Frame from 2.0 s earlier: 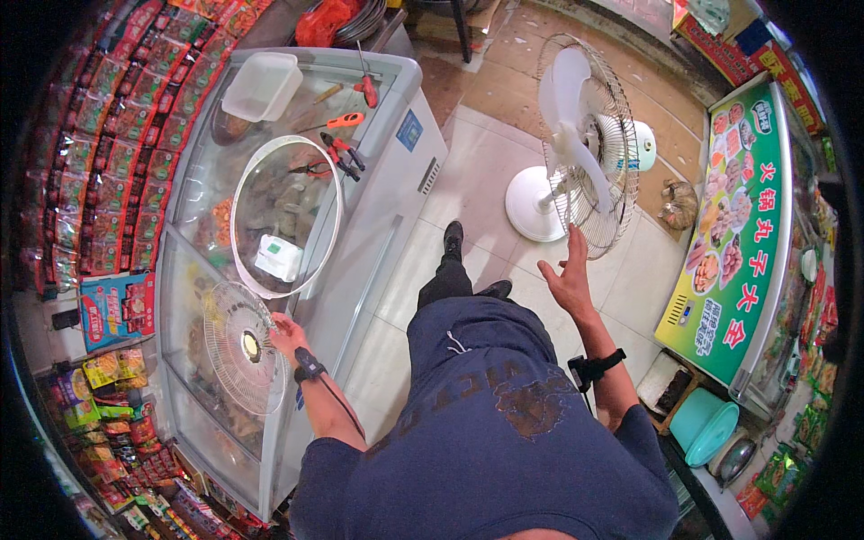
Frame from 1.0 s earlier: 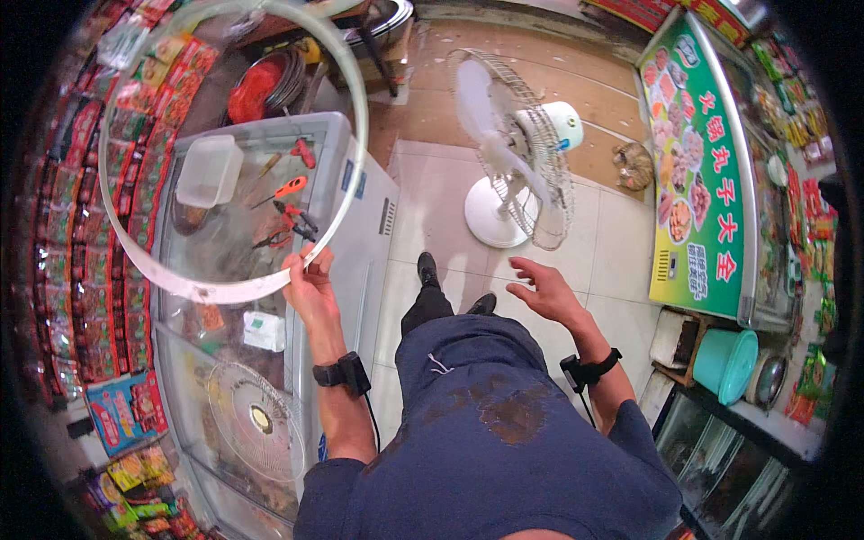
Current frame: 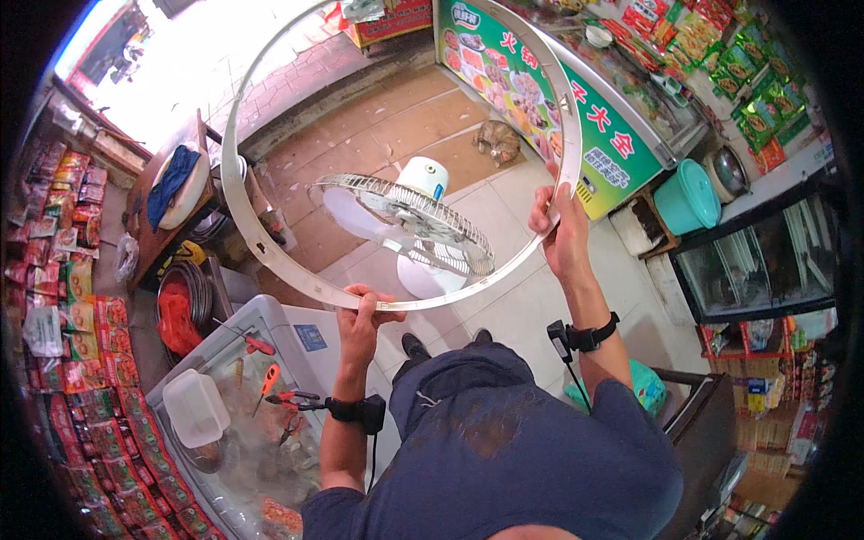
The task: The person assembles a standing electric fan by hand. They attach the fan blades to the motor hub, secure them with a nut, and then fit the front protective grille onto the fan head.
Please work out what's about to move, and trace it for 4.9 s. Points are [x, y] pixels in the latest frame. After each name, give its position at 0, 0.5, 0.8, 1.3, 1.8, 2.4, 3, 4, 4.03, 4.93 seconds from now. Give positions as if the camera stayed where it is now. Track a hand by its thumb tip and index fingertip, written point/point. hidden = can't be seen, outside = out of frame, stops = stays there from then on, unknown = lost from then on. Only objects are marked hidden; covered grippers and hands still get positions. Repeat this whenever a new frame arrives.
white plastic fan guard ring: [402, 142] [334, 226] [337, 248] [293, 286] [231, 283] [164, 255] [278, 185] [382, 166] [380, 167] [390, 192]
left hand: [368, 292]/[372, 288] [383, 280]/[390, 281] [348, 286]/[350, 283] [226, 322]/[228, 307] [176, 377]/[171, 357] [153, 450]/[118, 407] [156, 354]/[154, 290] [282, 267]/[295, 250] [286, 268]/[299, 252] [362, 273]/[362, 264]
right hand: [566, 183]/[547, 164] [422, 281]/[401, 260] [398, 295]/[379, 283] [380, 342]/[355, 316] [385, 308]/[375, 282] [384, 246]/[368, 212] [446, 126]/[439, 110] [534, 130]/[516, 91] [528, 132]/[513, 93] [466, 178]/[475, 128]

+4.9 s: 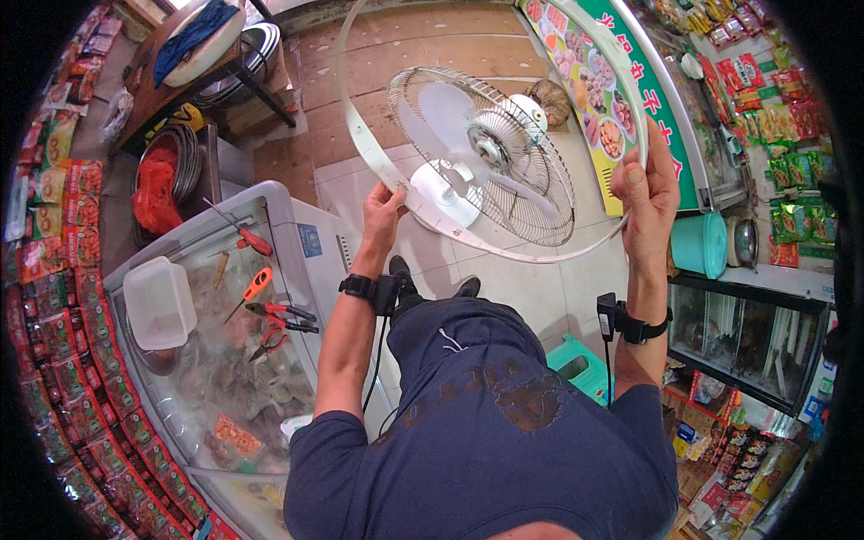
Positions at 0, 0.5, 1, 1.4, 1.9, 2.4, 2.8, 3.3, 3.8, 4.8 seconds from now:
white plastic fan guard ring: [491, 119] [500, 110] [491, 114] [437, 169] [457, 158] [459, 169] [451, 170] [453, 172] [506, 116] [501, 128]
left hand: [403, 188]/[404, 178] [397, 185]/[395, 172] [396, 190]/[392, 172] [411, 216]/[398, 206] [407, 211]/[391, 199] [412, 207]/[396, 195] [408, 212]/[392, 199] [411, 201]/[401, 190] [391, 192]/[367, 165] [348, 187]/[349, 164]
right hand: [625, 163]/[641, 117] [665, 166]/[666, 127] [618, 181]/[639, 138] [503, 230]/[523, 174] [504, 229]/[528, 180] [516, 233]/[540, 182] [515, 236]/[539, 181] [516, 229]/[540, 175] [654, 166]/[644, 147] [669, 174]/[642, 164]

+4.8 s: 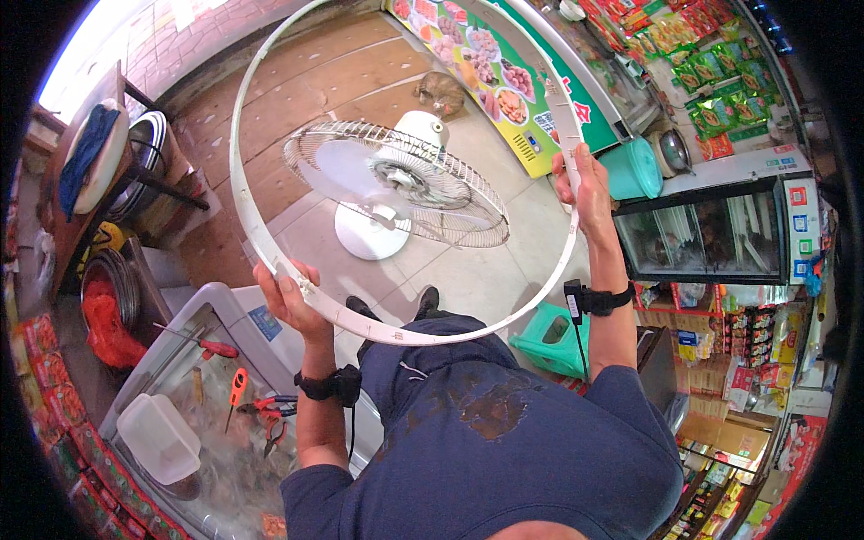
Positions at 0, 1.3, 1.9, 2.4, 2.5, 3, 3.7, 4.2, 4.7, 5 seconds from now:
white plastic fan guard ring: [405, 162] [392, 176] [386, 184] [387, 191] [390, 192] [396, 193] [402, 188] [400, 190] [402, 181] [393, 180]
left hand: [282, 275]/[274, 251] [336, 231]/[336, 223] [349, 240]/[343, 232] [365, 232]/[361, 225] [367, 231]/[363, 225] [370, 225]/[364, 220] stops
right hand: [585, 141]/[554, 138] [494, 273]/[528, 163] [472, 224]/[488, 157] [470, 232]/[482, 176] [473, 233]/[483, 178] [481, 240]/[490, 188] [490, 237]/[495, 189] [503, 239]/[487, 200] [504, 226]/[505, 176] [461, 197]/[475, 140]

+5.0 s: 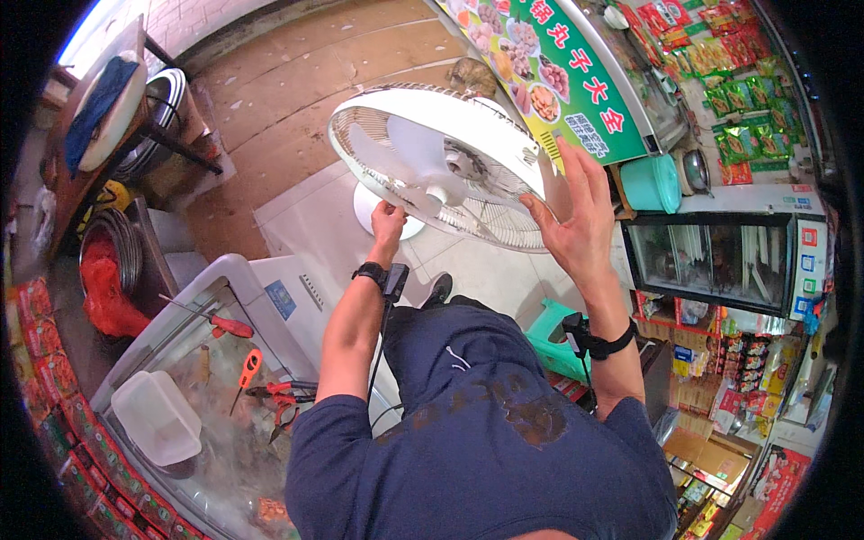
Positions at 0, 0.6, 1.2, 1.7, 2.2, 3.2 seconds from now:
left hand: [401, 206]/[399, 202] [401, 203]/[398, 195] [347, 135]/[345, 125] [346, 139]/[339, 134] [352, 142]/[348, 128] [372, 177]/[375, 167]
right hand: [529, 197]/[558, 143] [532, 160]/[527, 115] [533, 167]/[527, 125] [534, 166]/[527, 130] [537, 172]/[534, 135] [544, 169]/[535, 129]

